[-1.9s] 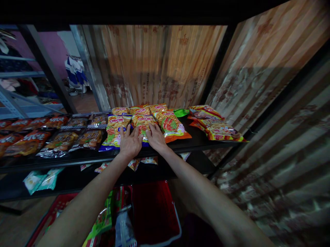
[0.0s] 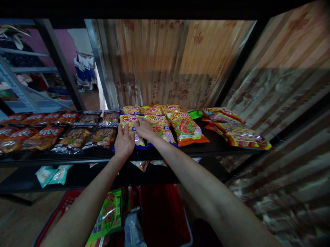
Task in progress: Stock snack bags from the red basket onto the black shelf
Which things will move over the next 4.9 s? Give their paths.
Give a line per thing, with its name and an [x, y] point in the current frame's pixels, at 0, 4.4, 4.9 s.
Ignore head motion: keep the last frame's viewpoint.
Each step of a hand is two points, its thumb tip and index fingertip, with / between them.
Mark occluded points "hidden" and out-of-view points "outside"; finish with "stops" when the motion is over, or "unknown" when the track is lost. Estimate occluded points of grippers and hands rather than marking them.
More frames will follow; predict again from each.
left hand: [133, 132]/[127, 124] [114, 217]/[110, 208] [118, 226]/[118, 219]
right hand: [134, 121]/[134, 115] [123, 213]/[132, 201] [133, 215]/[135, 206]

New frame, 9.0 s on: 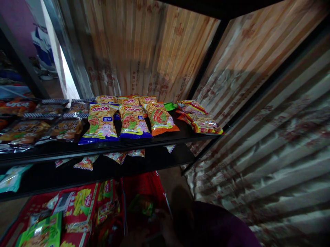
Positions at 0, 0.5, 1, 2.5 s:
right hand: [156, 213]/[157, 212] [142, 223]/[139, 224] [138, 200]/[137, 202] [147, 236]/[145, 236]

